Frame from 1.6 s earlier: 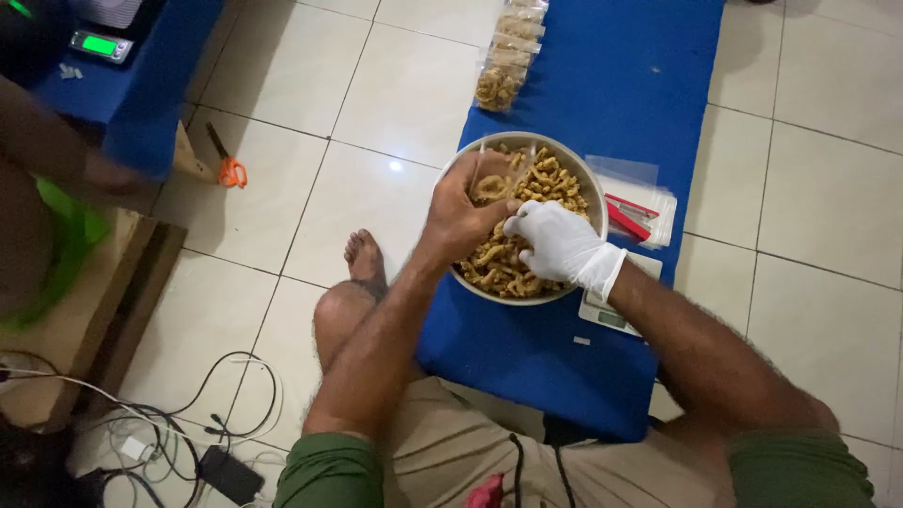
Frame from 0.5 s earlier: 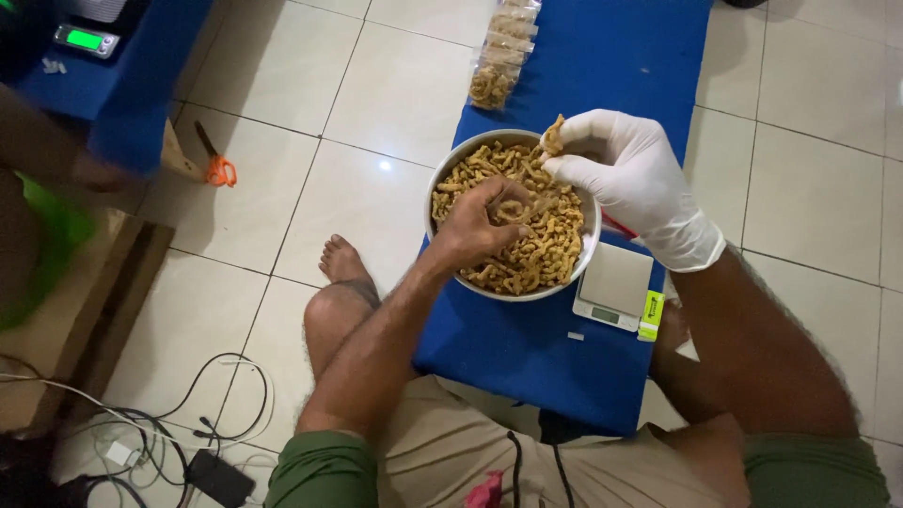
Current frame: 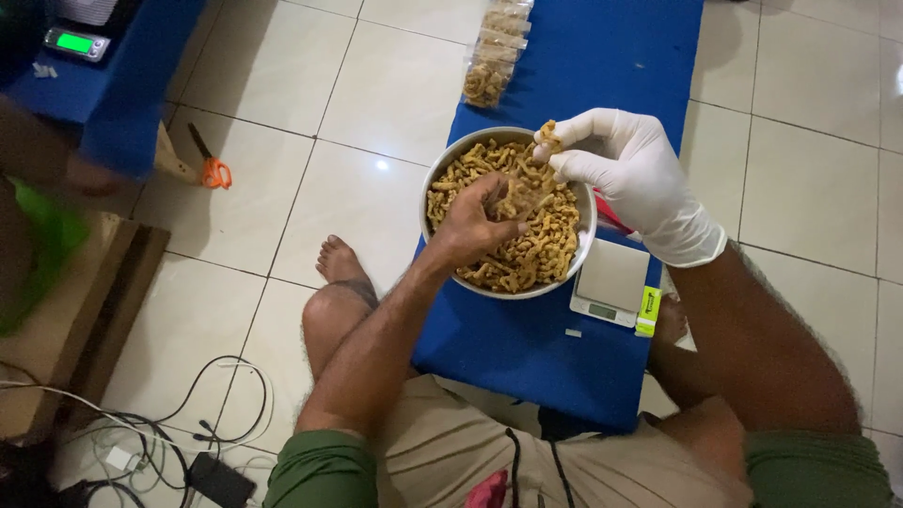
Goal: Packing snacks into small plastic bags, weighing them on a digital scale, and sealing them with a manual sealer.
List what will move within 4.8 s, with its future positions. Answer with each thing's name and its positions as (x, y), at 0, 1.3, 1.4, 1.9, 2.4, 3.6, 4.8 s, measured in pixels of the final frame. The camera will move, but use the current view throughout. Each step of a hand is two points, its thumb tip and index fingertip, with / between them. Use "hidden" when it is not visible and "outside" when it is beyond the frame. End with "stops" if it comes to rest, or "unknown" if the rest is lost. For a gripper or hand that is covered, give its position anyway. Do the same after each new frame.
small clear plastic snack bag: (515, 200) (519, 207) (519, 205) (513, 175) (504, 174) (503, 184) (518, 209)
left hand: (530, 225)/(524, 195) (547, 237)/(539, 195) (543, 231)/(538, 187) (529, 208)/(525, 175) (511, 201)/(509, 160) (514, 208)/(511, 172) (530, 237)/(532, 200)
right hand: (552, 165)/(548, 141) (535, 217)/(520, 196) (530, 224)/(506, 206) (580, 150)/(572, 152) (520, 248)/(519, 241) (556, 225)/(548, 213) (538, 218)/(535, 207)

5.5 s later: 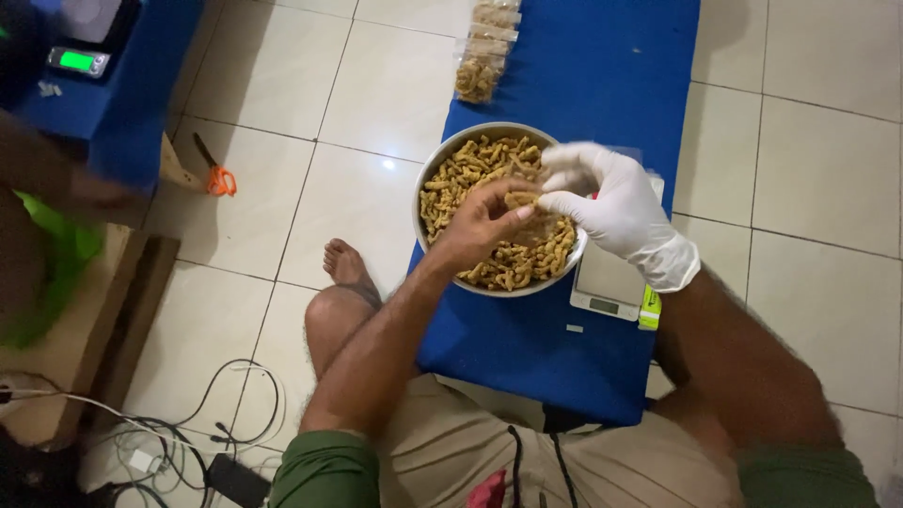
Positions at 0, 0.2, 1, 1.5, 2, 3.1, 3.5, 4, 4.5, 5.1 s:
small clear plastic snack bag: (525, 209) (543, 221) (578, 246) (573, 246) (581, 257) (612, 263) stops
left hand: (531, 208)/(544, 186) (543, 207)/(555, 192) (568, 227)/(567, 230) (585, 256)/(573, 224) (557, 226)/(575, 230) (542, 227)/(544, 226) (533, 214)/(535, 212) (506, 199)/(511, 198) (508, 201)/(514, 204) (511, 209)/(512, 202)
right hand: (539, 203)/(543, 159) (552, 208)/(559, 185) (587, 227)/(595, 215) (583, 234)/(590, 227) (591, 231)/(604, 230) (615, 249)/(621, 227) (638, 237)/(659, 212) (689, 256)/(691, 262) (664, 250)/(664, 248) (656, 233)/(656, 217)

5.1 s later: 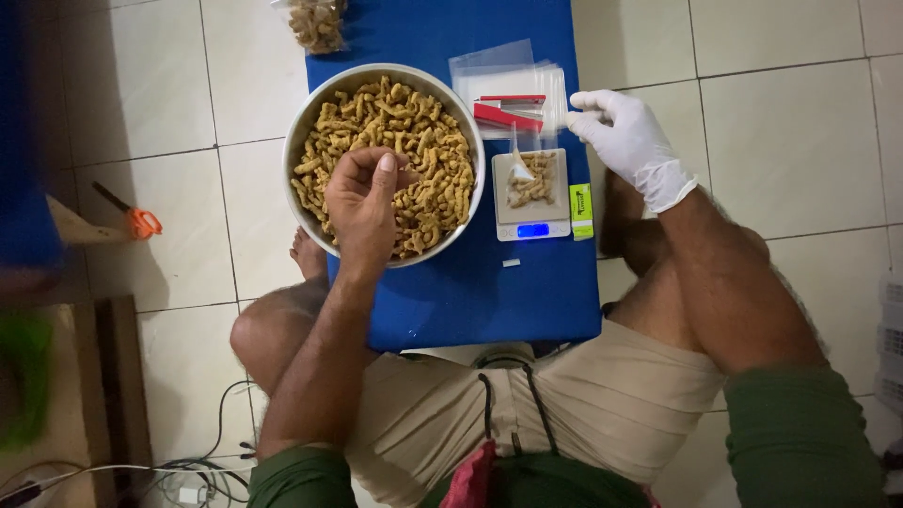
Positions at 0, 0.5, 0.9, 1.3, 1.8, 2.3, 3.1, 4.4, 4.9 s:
small clear plastic snack bag: (529, 178) (529, 178) (529, 178) (529, 178) (516, 146) (441, 162) (434, 184) (424, 160) (431, 176)
left hand: (390, 163)/(390, 154) (388, 162)/(391, 156) (391, 163)/(392, 156) (384, 157)/(393, 157) (413, 160)/(409, 148) (449, 182)/(450, 152) (445, 185)/(439, 161) (395, 150)/(425, 153) (402, 149)/(414, 139)
right hand: (575, 121)/(574, 101) (559, 125)/(559, 102) (555, 125)/(555, 105) (544, 118)/(554, 110) (538, 151)/(527, 140) (460, 133)/(462, 118) (443, 171)/(436, 168) (435, 140)/(439, 129) (429, 146)/(435, 134)

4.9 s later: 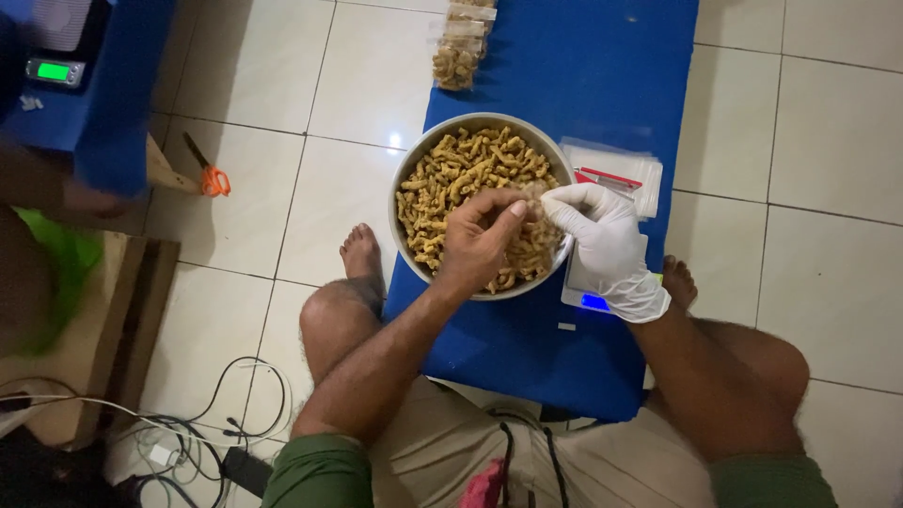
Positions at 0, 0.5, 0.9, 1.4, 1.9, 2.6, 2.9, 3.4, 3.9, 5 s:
small clear plastic snack bag: (532, 230) (528, 239) (529, 231) (530, 230) (537, 245) (542, 262) (539, 264) (538, 247) (543, 251) (537, 239)
left hand: (517, 201)/(529, 195) (496, 201)/(511, 200) (516, 202)/(516, 186) (507, 197)/(515, 200) (525, 210)/(534, 216) (541, 218)/(548, 235) (534, 214)/(543, 235) (523, 211)/(545, 217) (542, 229)/(550, 227) (513, 201)/(525, 206)
right hand: (540, 205)/(547, 196) (554, 204)/(555, 196) (549, 209)/(559, 184) (556, 200)/(559, 197) (557, 223)/(560, 214) (569, 218)/(553, 220) (562, 223)/(549, 231) (560, 238)/(558, 219) (559, 237)/(556, 226) (573, 221)/(569, 204)

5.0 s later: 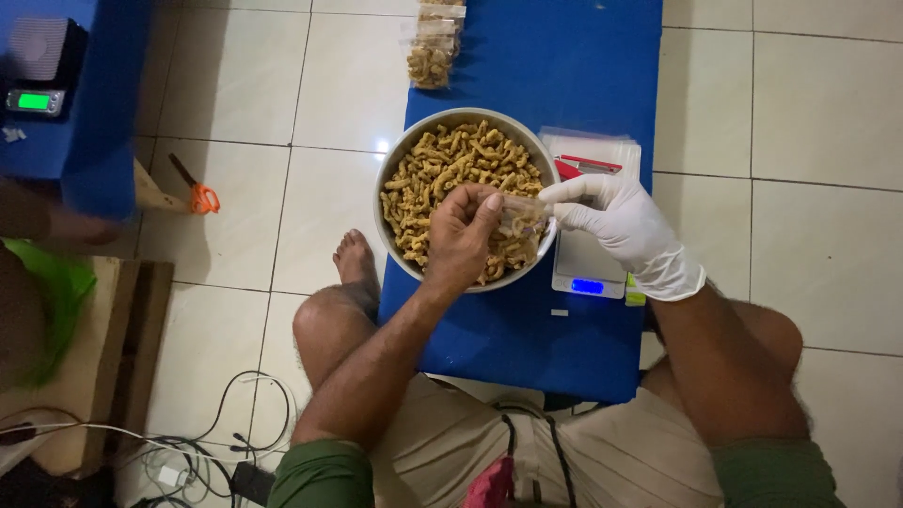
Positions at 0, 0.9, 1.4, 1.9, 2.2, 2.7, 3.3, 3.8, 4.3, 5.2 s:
small clear plastic snack bag: (519, 230) (523, 231) (522, 230) (525, 235) (527, 239) (539, 241) (533, 234) (525, 243) (525, 254) (519, 239)
left hand: (491, 194)/(504, 197) (499, 193)/(512, 200) (494, 192)/(510, 208) (502, 197)/(520, 212) (516, 207)/(528, 216) (518, 217)/(527, 217) (508, 206)/(522, 212) (514, 211)/(523, 214) (517, 212)/(527, 221) (498, 204)/(518, 207)
right hand: (553, 209)/(548, 193) (544, 203)/(541, 188) (567, 183)/(550, 188) (554, 205)/(551, 199) (552, 210)/(548, 205) (568, 212)/(559, 210) (561, 206)/(564, 206) (537, 220)/(531, 207) (536, 206)/(532, 207) (535, 224)/(534, 208)

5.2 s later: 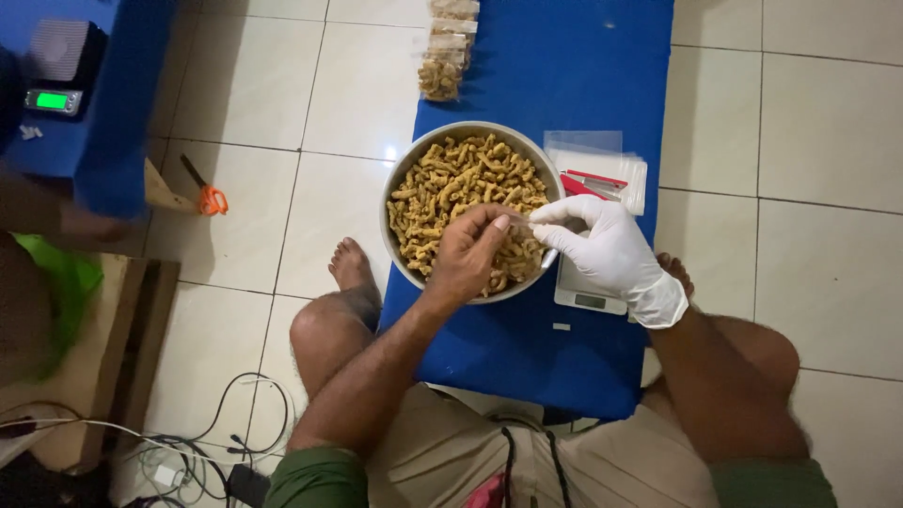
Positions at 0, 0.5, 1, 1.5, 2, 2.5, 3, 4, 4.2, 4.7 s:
small clear plastic snack bag: (519, 250) (518, 249) (518, 245) (481, 226) (498, 229) (511, 227) (517, 242) (521, 252) (519, 252) (514, 235)
red stapler-style sealer: (591, 185) (591, 185) (591, 185) (584, 194) (586, 192) (612, 162) (569, 189) (564, 196) (562, 195) (597, 157)
left hand: (499, 215)/(519, 219) (507, 218)/(518, 219) (505, 213)/(514, 214) (462, 196)/(467, 194) (481, 201)/(487, 200) (494, 199)/(504, 201) (498, 208)/(513, 213) (521, 222)/(521, 221) (515, 220)/(519, 223) (487, 202)/(494, 205)
right hand: (535, 236)/(535, 220) (538, 233)/(542, 221) (544, 223)/(543, 217) (600, 199)/(605, 181) (582, 208)/(592, 182) (590, 186)/(601, 153) (547, 217)/(559, 176) (532, 223)/(551, 182) (535, 223)/(554, 183) (587, 182)/(608, 159)

